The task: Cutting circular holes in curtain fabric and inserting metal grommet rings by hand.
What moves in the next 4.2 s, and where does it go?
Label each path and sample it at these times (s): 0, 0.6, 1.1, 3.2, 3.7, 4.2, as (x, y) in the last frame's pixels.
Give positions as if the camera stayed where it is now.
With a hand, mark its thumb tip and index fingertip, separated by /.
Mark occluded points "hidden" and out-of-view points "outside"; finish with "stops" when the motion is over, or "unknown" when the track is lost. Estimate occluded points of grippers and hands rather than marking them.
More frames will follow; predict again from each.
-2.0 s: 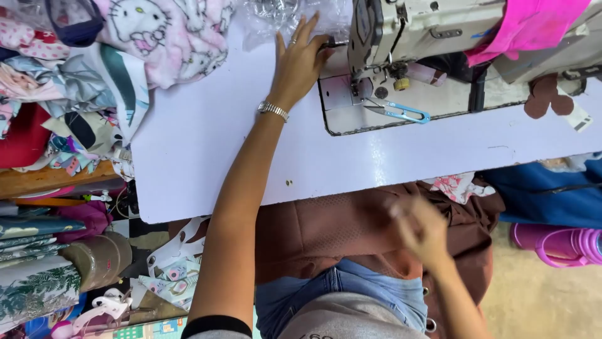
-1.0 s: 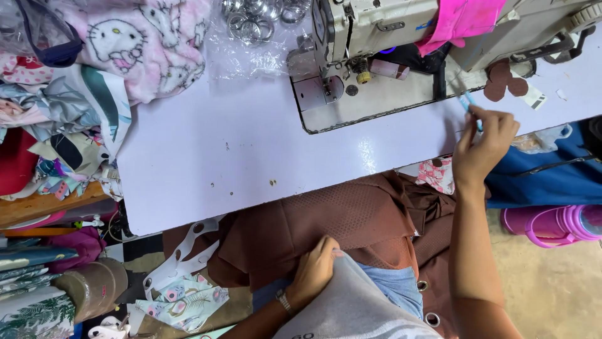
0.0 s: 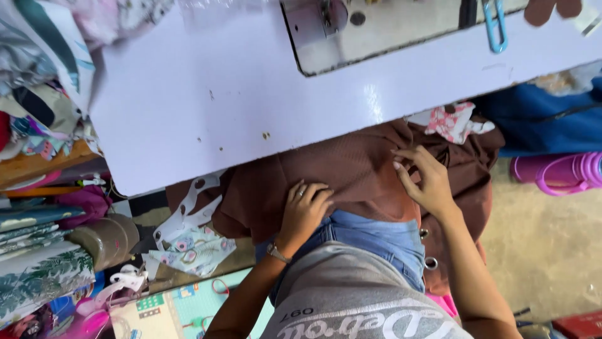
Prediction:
brown curtain fabric: (348, 179) (350, 180) (348, 200) hidden (306, 202) (351, 224)
left hand: (333, 201)/(331, 191) (324, 215)/(324, 222) (314, 260)/(319, 254) unknown
right hand: (396, 162)/(393, 152) (369, 212)/(368, 207) (409, 121)/(419, 116) unknown

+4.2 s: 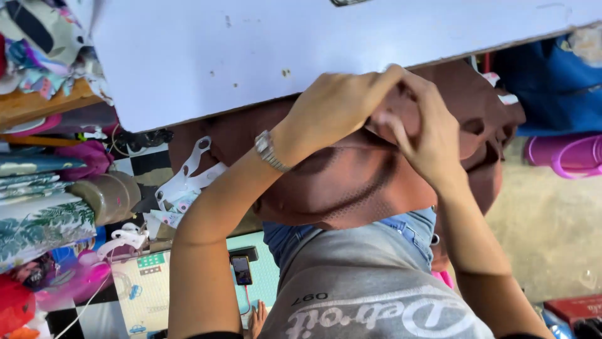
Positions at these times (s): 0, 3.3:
brown curtain fabric: (367, 165) (372, 129)
left hand: (383, 104)/(387, 83) (399, 196)/(413, 169)
right hand: (385, 112)/(400, 76) (590, 138)/(573, 127)

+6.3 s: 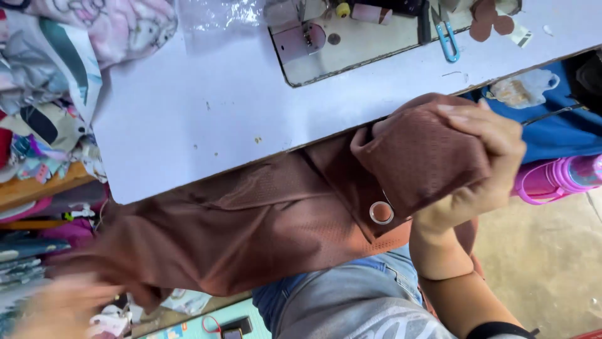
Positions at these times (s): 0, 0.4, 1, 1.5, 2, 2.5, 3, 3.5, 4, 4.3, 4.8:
blue thread snips: (445, 36) (445, 36) (445, 36) (445, 36) (445, 36) (445, 36) (450, 32) (392, 131) (369, 168) (367, 171) (364, 170)
brown curtain fabric: (320, 207) (336, 190) (302, 189) (339, 179) (350, 155) (347, 150) (352, 148) (347, 155) (343, 160) stops
right hand: (448, 181)/(458, 129) (433, 203)/(441, 156) (375, 162)/(361, 130) (389, 39)/(416, 39) (395, 40)/(410, 41) (373, 25)/(394, 24) (447, 38)/(463, 19) (402, 124)/(397, 135) (364, 155)/(357, 173) stops

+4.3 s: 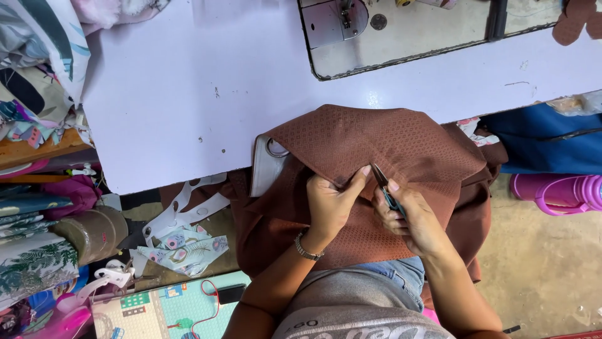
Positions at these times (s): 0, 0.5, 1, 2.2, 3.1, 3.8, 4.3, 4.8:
blue thread snips: (389, 196) (386, 193) (386, 190) (391, 185) (396, 185) (414, 187) (413, 190) (405, 194)
brown curtain fabric: (367, 184) (363, 181) (366, 185) (375, 198) (372, 205) (373, 213) (375, 219) (374, 222)
left hand: (367, 172)/(359, 166) (367, 176)/(357, 171) (362, 172)/(357, 167) (337, 175)/(339, 201) (343, 183)/(344, 204) (356, 190)/(347, 216) (359, 193)/(336, 223) (351, 190)/(329, 219)
right hand: (388, 181)/(378, 204) (387, 180)/(374, 199) (384, 180)/(374, 200) (387, 172)/(393, 205) (388, 180)/(396, 207) (388, 195)/(416, 208) (385, 203)/(406, 196) (383, 206)/(422, 198)

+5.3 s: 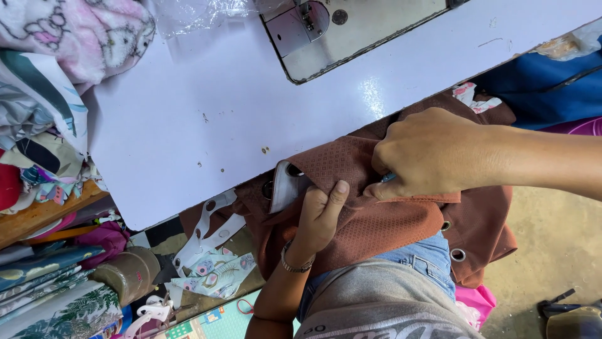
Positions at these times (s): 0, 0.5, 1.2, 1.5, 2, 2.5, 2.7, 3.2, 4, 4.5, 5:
blue thread snips: (387, 178) (387, 178) hidden hidden hidden (388, 186) (390, 186) (390, 189) (389, 189) stops
left hand: (345, 184)/(328, 214) (345, 184)/(347, 214) (333, 173)/(333, 211) (330, 175)/(331, 213) (329, 175)/(328, 211) (323, 172)/(325, 208) (322, 170)/(307, 202) (320, 171)/(305, 204) (318, 172)/(323, 211) (319, 165)/(328, 202) (320, 154)/(346, 177)
right hand: (367, 198)/(412, 178) (377, 190)/(412, 177) (393, 174)/(417, 183) (393, 169)/(421, 176) (388, 185)/(421, 177) (386, 191)/(408, 174) (381, 198)/(409, 175) (376, 200)/(406, 177) (378, 194)/(401, 190) (368, 193)/(396, 193) (369, 192)/(397, 198)

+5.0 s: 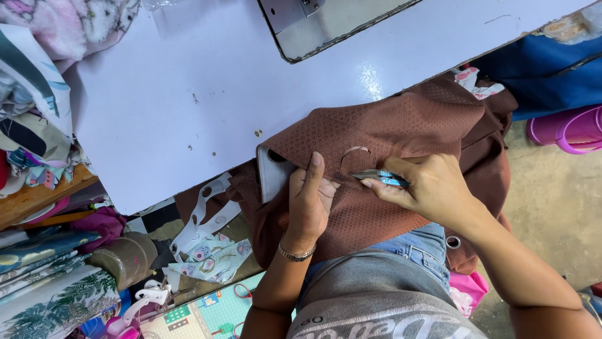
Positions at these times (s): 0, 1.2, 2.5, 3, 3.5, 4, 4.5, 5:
blue thread snips: (386, 177) (386, 188) (406, 176) (500, 111) (337, 21) (353, 30) stops
brown curtain fabric: (367, 190) (381, 174) (368, 171) (340, 181) (314, 180) (317, 172) (349, 178) (388, 168)
left hand: (320, 138)/(347, 162) (319, 152)/(350, 158) (310, 156)/(336, 152) (269, 177)/(299, 161) (217, 121)/(242, 131) (253, 114)/(260, 97) (257, 120)/(281, 118) (282, 141)/(298, 111)
right hand: (370, 179)/(399, 185) (370, 183)/(387, 195) (381, 177)/(397, 186) (478, 96)/(466, 101) (333, 32)/(347, 6) outside outside (320, 133)/(320, 116)

